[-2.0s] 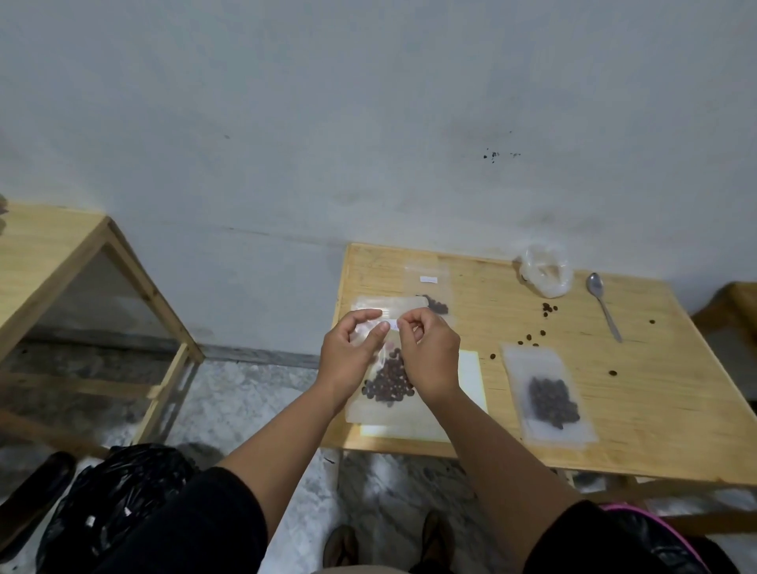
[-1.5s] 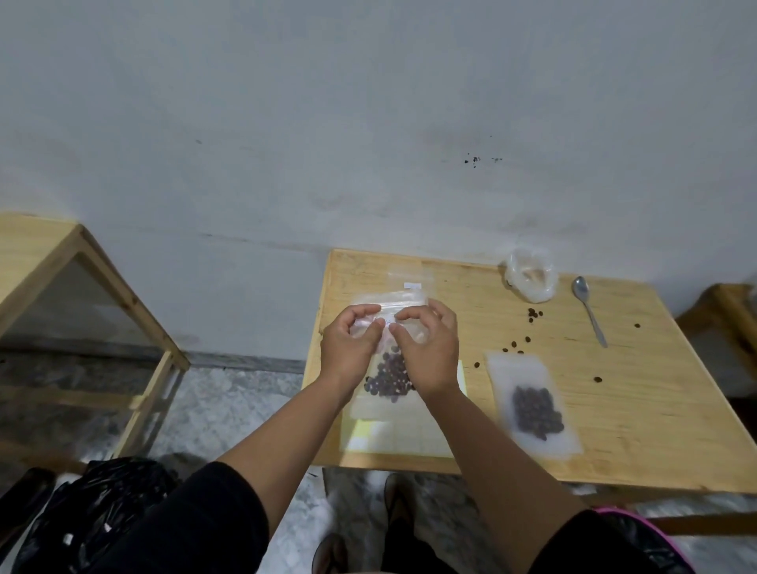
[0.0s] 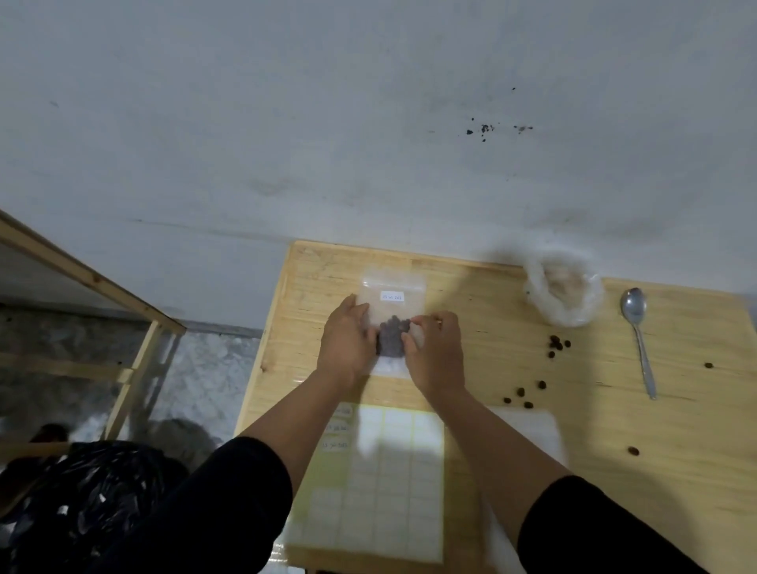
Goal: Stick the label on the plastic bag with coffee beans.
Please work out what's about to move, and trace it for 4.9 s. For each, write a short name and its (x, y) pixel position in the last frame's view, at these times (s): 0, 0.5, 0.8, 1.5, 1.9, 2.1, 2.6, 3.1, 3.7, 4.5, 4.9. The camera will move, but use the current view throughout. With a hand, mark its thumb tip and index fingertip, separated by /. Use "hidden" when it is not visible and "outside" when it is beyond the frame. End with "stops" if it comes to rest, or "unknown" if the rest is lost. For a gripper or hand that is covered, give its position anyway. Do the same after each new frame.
clear zip bag of coffee beans: (530, 444) (530, 444) (530, 444) (509, 464) (387, 476) (314, 484) (262, 498) (291, 473) (299, 476) (334, 468) (361, 382)
small white label: hidden hidden hidden hidden hidden hidden hidden (300, 437) (305, 436) (338, 423) (361, 338)
left hand: (372, 322)/(362, 299) (395, 384)/(402, 349) (477, 487)/(477, 438) (501, 490)/(494, 443) (371, 477)/(376, 449) (285, 481)/(290, 455) (228, 483)/(225, 464) (261, 457)/(265, 428) (279, 446)/(288, 423) (313, 428)/(326, 420) (339, 334)/(345, 318)
right hand: (408, 335)/(415, 322) (438, 433)/(458, 393) (521, 499)/(546, 469) (546, 507)/(556, 475) (403, 486)/(404, 453) (348, 478)/(352, 442) (345, 444)/(347, 434) (310, 444)/(307, 439) (308, 447)/(302, 443) (345, 423)/(342, 422) (383, 399)/(388, 368)

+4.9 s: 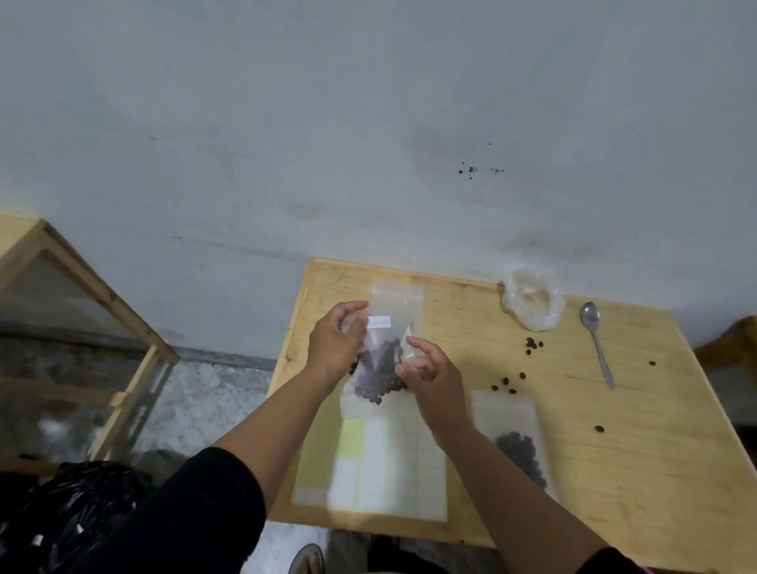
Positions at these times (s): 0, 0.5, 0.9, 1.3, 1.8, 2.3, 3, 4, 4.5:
clear zip bag of coffee beans: (377, 360) (396, 323) stops
clear zip bag of coffee beans: (516, 447) (516, 447) (516, 447) (516, 447) (499, 448) (488, 432) (299, 442) (323, 414) (322, 408)
small white label: (378, 322) (397, 295) stops
left hand: (363, 315)/(368, 303) (381, 319)/(374, 305) (381, 326)/(372, 306) (412, 384)/(415, 355) (501, 465)/(490, 427) (490, 427)/(484, 398) (292, 424)/(286, 401) (318, 395)/(317, 360) (308, 366)/(305, 357)
right hand: (398, 367)/(402, 340) (411, 321)/(415, 314) (418, 332)/(422, 314) (451, 410)/(468, 376) (531, 473)/(547, 450) (521, 442)/(525, 416) (370, 415)/(372, 399) (336, 370)/(332, 367) (324, 381)/(319, 376)

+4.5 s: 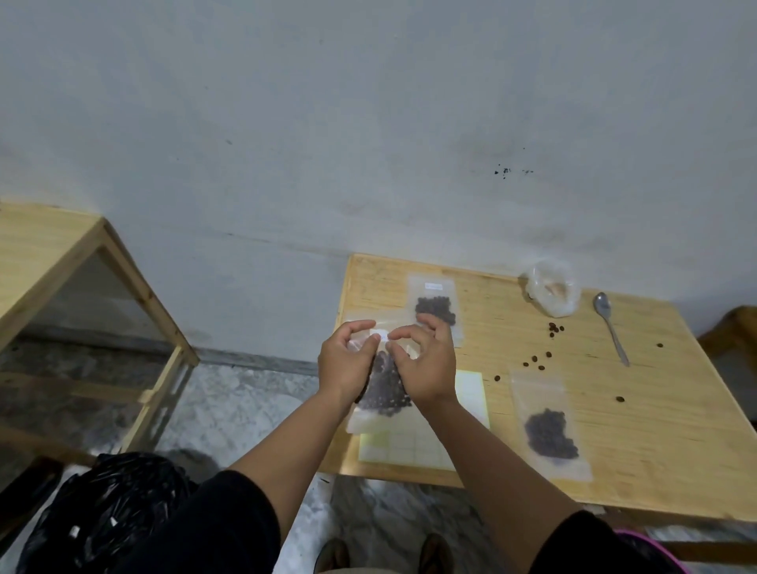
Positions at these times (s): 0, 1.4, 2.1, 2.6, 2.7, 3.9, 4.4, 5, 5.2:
clear zip bag of coffee beans: (383, 374) (435, 306) stops
clear zip bag of coffee beans: (550, 427) (550, 427) (550, 427) (550, 427) (549, 419) (432, 403) (339, 412) (350, 403) (357, 391)
small white label: (381, 335) (431, 283) stops
small white label: hidden hidden hidden (402, 366) (402, 366) (402, 366) (402, 366) (400, 364) (390, 352)
left hand: (378, 332)/(378, 323) (423, 296)/(413, 287) (455, 339)/(455, 327) (529, 414)/(518, 382) (534, 417)/(521, 386) (420, 382)/(427, 368) (326, 393)/(329, 374) (341, 383)/(344, 362) (350, 374)/(352, 350)
right hand: (393, 344)/(390, 338) (454, 302)/(453, 301) (477, 350)/(484, 336) (555, 415)/(567, 395) (557, 418)/(568, 400) (459, 387)/(451, 378) (414, 376)/(411, 365) (413, 362)/(413, 359) (403, 353)/(403, 348)

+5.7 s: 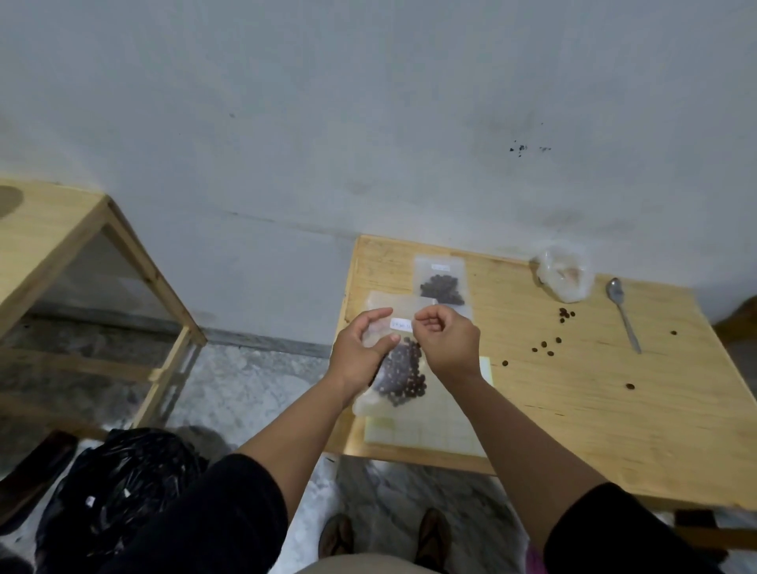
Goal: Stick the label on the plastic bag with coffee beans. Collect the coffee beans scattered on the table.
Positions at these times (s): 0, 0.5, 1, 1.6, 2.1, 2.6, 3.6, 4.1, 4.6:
clear zip bag of coffee beans: (395, 361) (402, 350) (441, 336) (454, 284) (446, 286) stops
small white label: (401, 324) (404, 316) (442, 305) (447, 263) (439, 270) stops
left hand: (399, 333)/(395, 309) (394, 311)/(395, 303) (438, 298)/(436, 295) (448, 273)/(436, 262) (445, 281)/(429, 267) (490, 332)/(477, 317) (524, 374)/(484, 340) (525, 374)/(485, 338) (547, 360)/(509, 326)
right hand: (417, 321)/(416, 318) (414, 324)/(413, 317) (451, 298)/(453, 293) (464, 277)/(465, 272) (457, 289)/(455, 277) (498, 344)/(497, 340) (512, 365)/(505, 352) (517, 363)/(516, 364) (552, 352)/(550, 346)

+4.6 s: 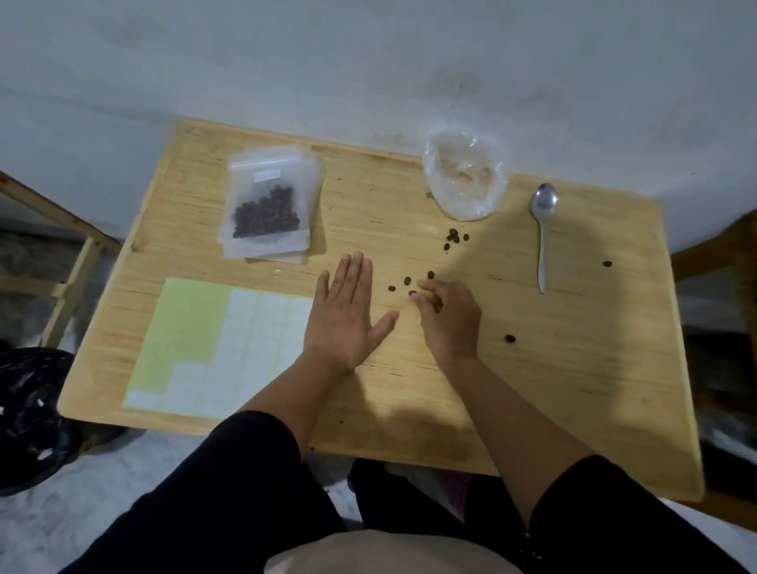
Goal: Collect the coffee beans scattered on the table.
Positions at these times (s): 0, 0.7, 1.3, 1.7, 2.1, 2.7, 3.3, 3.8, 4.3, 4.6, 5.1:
coffee bean: (510, 338) (510, 338) (510, 338) (510, 338) (510, 338) (510, 338) (510, 338) (510, 338) (526, 348) (536, 354) (552, 364)
left hand: (393, 308)/(363, 257) (373, 281)/(353, 241) (372, 280)/(355, 240) (372, 281)/(353, 239) (373, 281)/(354, 241) (372, 282)/(354, 240) (407, 274)/(396, 235) (408, 274)/(397, 235) (421, 286)/(407, 245) (442, 300)/(428, 258) (441, 301)/(428, 260)
right hand: (415, 293)/(418, 284) (410, 302)/(416, 302) (409, 274)/(404, 273) (408, 281)/(406, 281) (413, 273)/(400, 273) (397, 289)/(396, 289) (430, 271)/(431, 265) (434, 270)/(437, 275) (510, 311)/(503, 305) (521, 334)/(526, 327) (556, 364)/(560, 357)

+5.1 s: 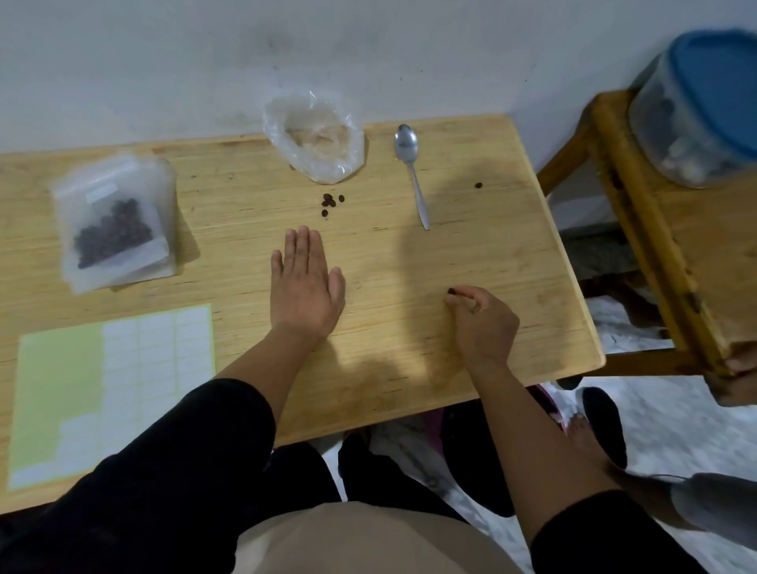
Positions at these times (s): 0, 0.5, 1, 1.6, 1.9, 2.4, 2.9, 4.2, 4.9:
coffee bean: (452, 291) (434, 275) hidden hidden hidden hidden hidden hidden hidden
small cluster of coffee beans: (329, 201) (329, 201) (329, 201) (329, 201) (329, 201) (329, 201) (326, 203) (308, 211) (365, 218)
left hand: (332, 266)/(308, 231) (331, 266)/(307, 230) (303, 236)/(274, 202) (297, 231)/(266, 198) (298, 230)/(265, 198) (310, 214)/(290, 183) (309, 215)/(291, 184) (290, 225)/(271, 193) (324, 223)/(305, 187)
right hand: (452, 290)/(456, 282) (438, 276)/(431, 282) (373, 221)/(363, 225) (321, 211)/(320, 205) (331, 201)/(332, 211) (348, 191)/(341, 189) (321, 202)/(323, 195) (303, 210)/(304, 206) (354, 204)/(343, 205)

